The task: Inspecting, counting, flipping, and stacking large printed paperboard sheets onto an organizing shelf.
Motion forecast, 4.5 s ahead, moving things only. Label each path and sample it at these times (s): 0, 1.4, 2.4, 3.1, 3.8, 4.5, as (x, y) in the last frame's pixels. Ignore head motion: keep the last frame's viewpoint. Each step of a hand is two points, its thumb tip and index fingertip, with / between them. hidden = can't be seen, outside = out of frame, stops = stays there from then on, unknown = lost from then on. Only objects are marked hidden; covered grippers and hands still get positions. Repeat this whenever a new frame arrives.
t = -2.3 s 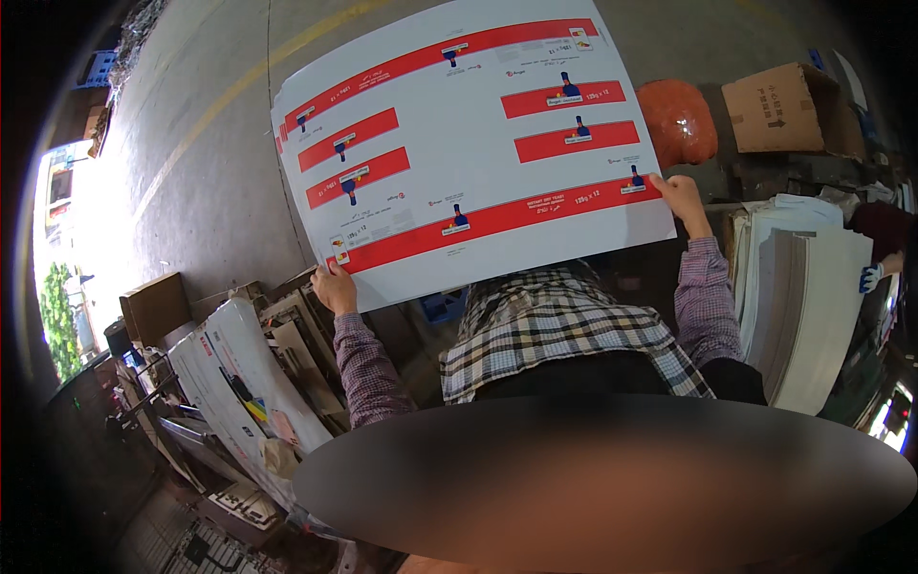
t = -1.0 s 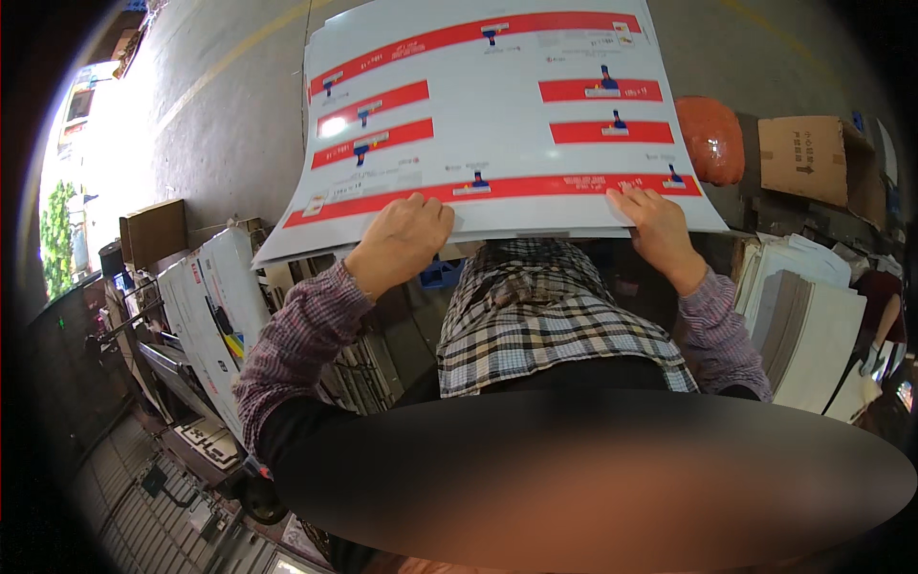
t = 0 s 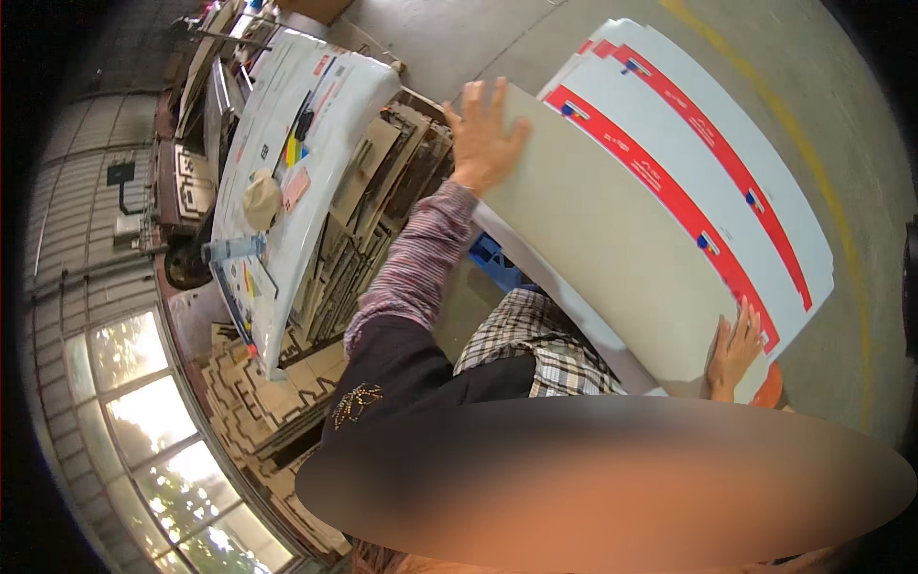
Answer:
bundle of red-and-white printed paperboard sheets: (610, 237) (623, 276) (588, 272) (608, 298) (640, 293) (629, 331)
left hand: (536, 128)/(509, 84) (513, 170)/(518, 162) (673, 126)/(664, 103) (631, 213)/(614, 211) (541, 128)/(531, 127) (478, 146)/(453, 155)
right hand: (724, 323)/(747, 300) (655, 333)/(669, 315) (605, 321)/(673, 282) (694, 304)/(693, 327) (734, 355)/(738, 356) (728, 446)/(722, 444)

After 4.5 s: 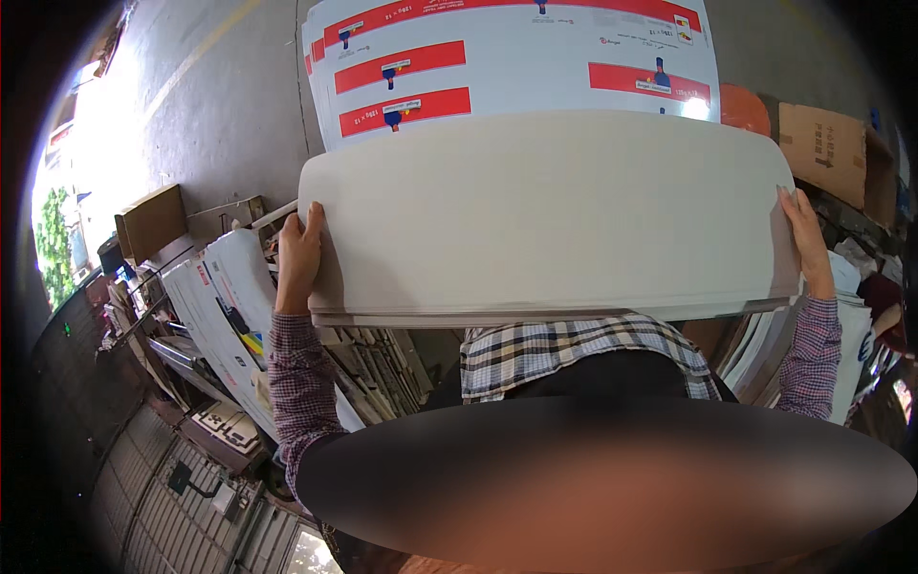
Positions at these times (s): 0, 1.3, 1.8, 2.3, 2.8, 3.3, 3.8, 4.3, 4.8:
bundle of red-and-white printed paperboard sheets: (552, 215) outside (815, 461) (826, 430) (828, 447) (838, 452) (836, 464) stops
bundle of red-and-white printed paperboard sheets: (524, 79) (524, 79) (524, 79) (524, 79) (524, 79) (524, 79) (524, 79) (548, 100) (543, 112)
left hand: (318, 203)/(316, 229) (346, 74)/(347, 32) unknown
right hand: (788, 186)/(780, 188) (786, 407)/(792, 399) (703, 559)/(707, 555) (741, 491)/(736, 499) (716, 477)/(718, 469) (723, 478)/(722, 477) (753, 272)/(755, 265) (740, 227)/(745, 238) (746, 224)/(748, 237)

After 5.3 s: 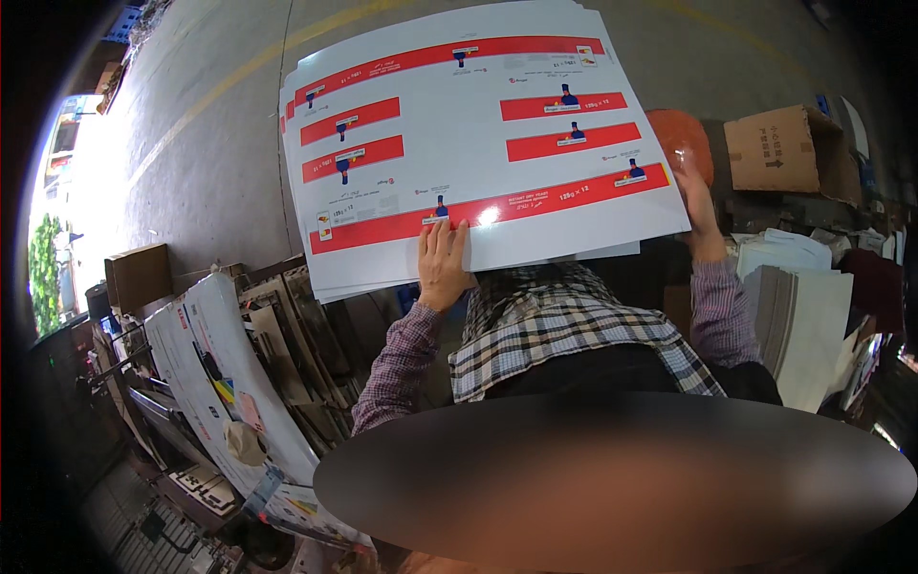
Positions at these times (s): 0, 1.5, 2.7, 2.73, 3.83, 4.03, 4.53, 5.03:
bundle of red-and-white printed paperboard sheets: (459, 143) (454, 197) (456, 209) (457, 209) (491, 195) (476, 182) (465, 169) (482, 230)
left hand: (471, 267)/(463, 223) (425, 176)/(411, 156) (281, 251)/(294, 256) (288, 258)/(300, 265) (345, 278)/(341, 261) (345, 307)/(340, 289) (284, 168)/(275, 148) (422, 171)/(411, 182)
right hand: (690, 162)/(650, 171) (607, 181)/(582, 160) (574, 255)/(540, 236) (574, 264)/(540, 251) (461, 67)/(473, 54) (450, 58)/(472, 58) (502, 86)/(488, 73) (523, 219)/(533, 178)

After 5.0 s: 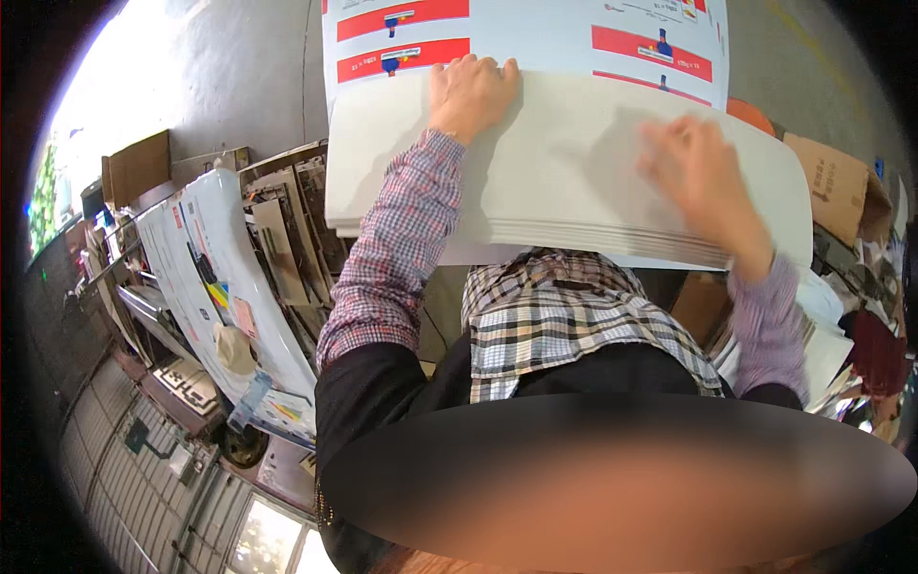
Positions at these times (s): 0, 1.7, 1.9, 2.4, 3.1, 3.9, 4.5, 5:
bundle of red-and-white printed paperboard sheets: (559, 158) (609, 143) (610, 127) outside (762, 292) (798, 425) (786, 431) (777, 442)
left hand: (510, 71)/(487, 80) (356, 108)/(338, 134) (353, 95)/(352, 110) (377, 18)/(360, 26) outside (898, 353)/(899, 341) (834, 312)/(838, 299) (834, 304)/(837, 293)
right hand: (643, 176)/(655, 129) (790, 166)/(789, 175) (791, 152)/(784, 159) (757, 64)/(755, 80) (737, 398)/(728, 389) unknown

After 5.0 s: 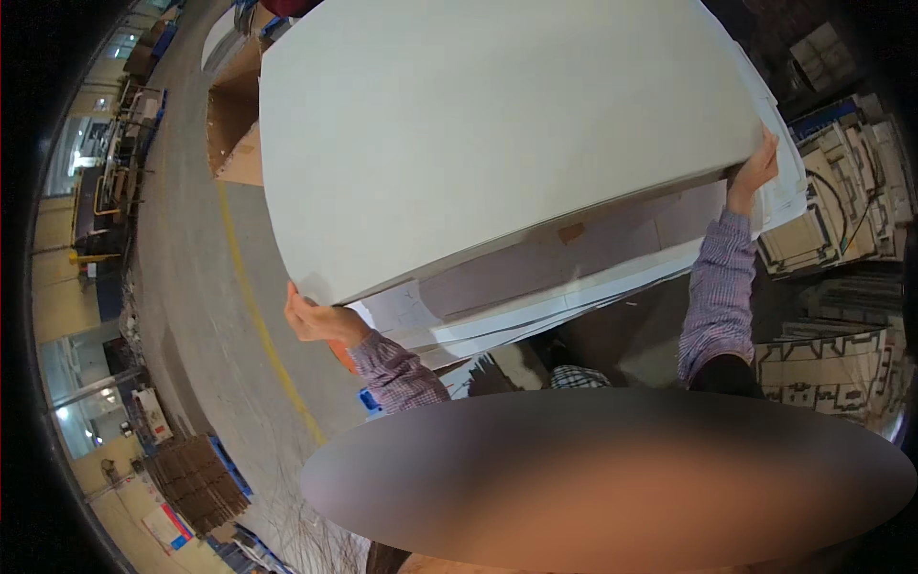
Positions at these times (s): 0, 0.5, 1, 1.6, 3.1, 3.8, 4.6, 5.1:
bundle of red-and-white printed paperboard sheets: (495, 129) (496, 119) (411, 128) (375, 311) stops
bundle of red-and-white printed paperboard sheets: (426, 525) (426, 525) (426, 525) (426, 525) (449, 530) (448, 529) (446, 551) (450, 560)
left hand: (301, 287)/(295, 283) (299, 287)/(295, 273) (304, 289)/(300, 275) (490, 573)/(487, 572) (536, 570)/(548, 570) (533, 570)/outside (524, 554)/(504, 561) (500, 568)/(497, 570)
right hand: (776, 137)/(758, 117) (755, 116)/(754, 109) (751, 112)/(753, 102) (433, 468)/(431, 461) (450, 457)/(446, 435) (441, 462)/(437, 439) (400, 513)/(401, 500) (474, 527)/(460, 539)

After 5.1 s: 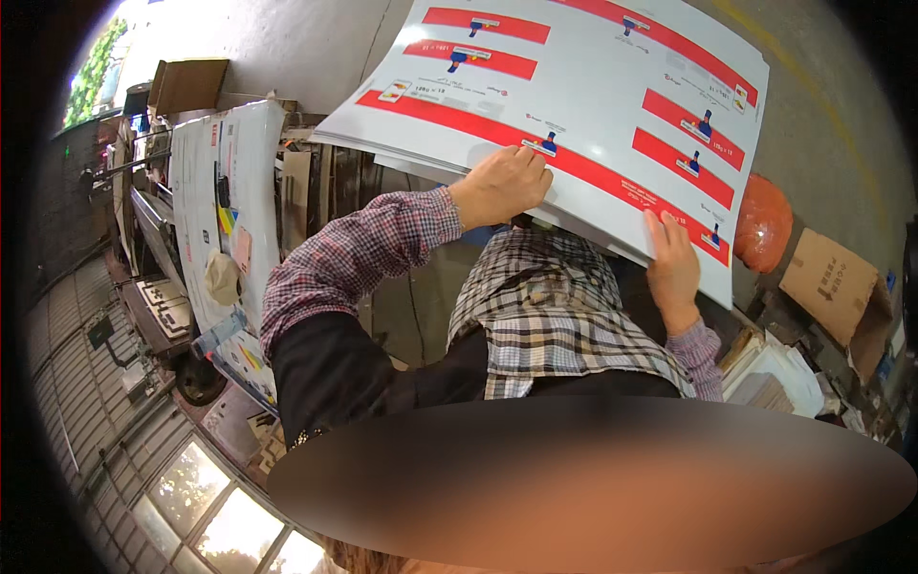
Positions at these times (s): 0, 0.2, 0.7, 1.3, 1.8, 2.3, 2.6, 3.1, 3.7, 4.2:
bundle of red-and-white printed paperboard sheets: (581, 93) (585, 122) (576, 151) (552, 141) (570, 159) (585, 152) (590, 136) (603, 116) (589, 199) (582, 184)
left hand: (531, 189)/(531, 183) (539, 215)/(539, 197) (563, 90)/(544, 61) (394, 80)/(376, 88) (400, 165)/(398, 172) (418, 151)/(420, 124) (402, 229)/(399, 187) (379, 40)/(375, 27) (559, 98)/(543, 105) (463, 76)/(456, 86)
right hand: (652, 260)/(652, 219) (685, 276)/(675, 245) (693, 167)/(706, 137) (683, 169)/(697, 130) (678, 335)/(656, 289) (644, 35)/(659, 25) (643, 17)/(654, 28) (634, 152)/(626, 85) (680, 155)/(695, 152) (730, 165)/(735, 170)

